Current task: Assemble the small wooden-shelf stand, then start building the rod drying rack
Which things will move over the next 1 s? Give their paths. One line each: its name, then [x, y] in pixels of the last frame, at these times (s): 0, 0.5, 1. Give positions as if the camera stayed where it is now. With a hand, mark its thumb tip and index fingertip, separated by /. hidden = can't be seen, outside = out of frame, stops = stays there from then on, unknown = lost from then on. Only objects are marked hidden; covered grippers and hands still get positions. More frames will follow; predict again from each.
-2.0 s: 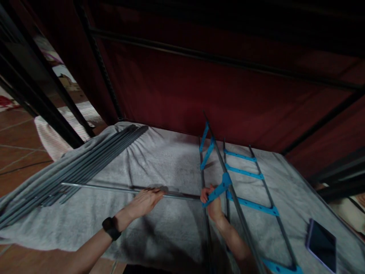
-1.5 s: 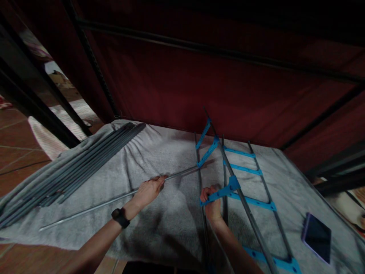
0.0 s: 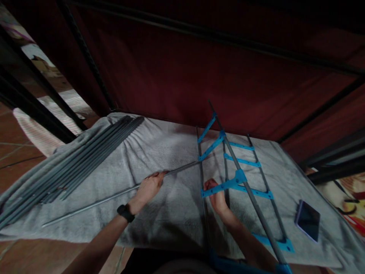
rack side frame with blue connectors: [221, 177] [215, 174] [210, 171]
gray metal rod: [128, 190] [138, 175] [142, 191]
left hand: [161, 179]/[166, 173] [170, 168]/[175, 162] [177, 177]/[177, 172]

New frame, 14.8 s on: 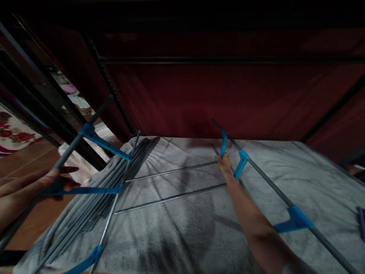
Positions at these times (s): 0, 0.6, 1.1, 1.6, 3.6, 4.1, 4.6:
rack side frame with blue connectors: [259, 194] [306, 207] [278, 183] stops
gray metal rod: [174, 198] [207, 193] [209, 195] [211, 196] [215, 195] [216, 196] [218, 194]
gray metal rod: [173, 171] [206, 168] [213, 170] stops
right hand: [221, 157]/[224, 154] [254, 163]/[256, 162] [233, 174]/[233, 171] [180, 198]/[178, 196] stops

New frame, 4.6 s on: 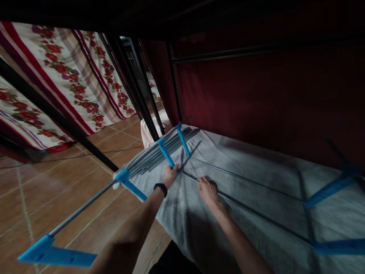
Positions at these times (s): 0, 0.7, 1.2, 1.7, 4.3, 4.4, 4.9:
rack side frame with blue connectors: [151, 169] [154, 173] [157, 173] [156, 175] [159, 174] stops
gray metal rod: [237, 202] [236, 202] [237, 200] [237, 200] [238, 191] stops
gray metal rod: [242, 178] [242, 178] [242, 178] [242, 178] [247, 180] [247, 179] [249, 182]
left hand: [180, 163]/[177, 169] [181, 165]/[180, 170] [182, 167]/[180, 172] [182, 167]/[181, 173] [198, 151]/[197, 155] stops
right hand: [200, 184]/[198, 182] [202, 186]/[199, 183] [204, 188]/[199, 182] [203, 188]/[199, 183] [215, 167]/[214, 168] stops

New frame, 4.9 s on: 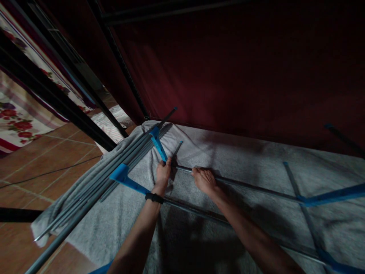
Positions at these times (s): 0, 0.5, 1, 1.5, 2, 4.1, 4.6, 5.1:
rack side frame with blue connectors: [342, 244] [342, 244] [342, 244] outside outside outside outside outside
rack side frame with blue connectors: [114, 209] [117, 210] [124, 194] [129, 186] [128, 186] [120, 210] [115, 204] [142, 163]
gray metal rod: [231, 224] [231, 224] [231, 224] [231, 224] [231, 224] [224, 238] [225, 231] [231, 192]
gray metal rod: [234, 182] [231, 181] [221, 175] [221, 175] [221, 175] [226, 181] [226, 173] [234, 155]
left hand: [169, 158]/[169, 164] [170, 159]/[170, 163] [170, 161]/[169, 164] [171, 161]/[169, 166] [170, 161]/[168, 164] [152, 196]/[154, 193] [151, 188]/[153, 185] [166, 162]/[166, 161]
right hand: [193, 173]/[193, 174] [194, 176]/[194, 172] [307, 222]/[324, 216] [307, 210]/[301, 198] [305, 209]/[305, 202] [326, 269]/[320, 254] [327, 260]/[321, 244] [326, 223]/[320, 216]

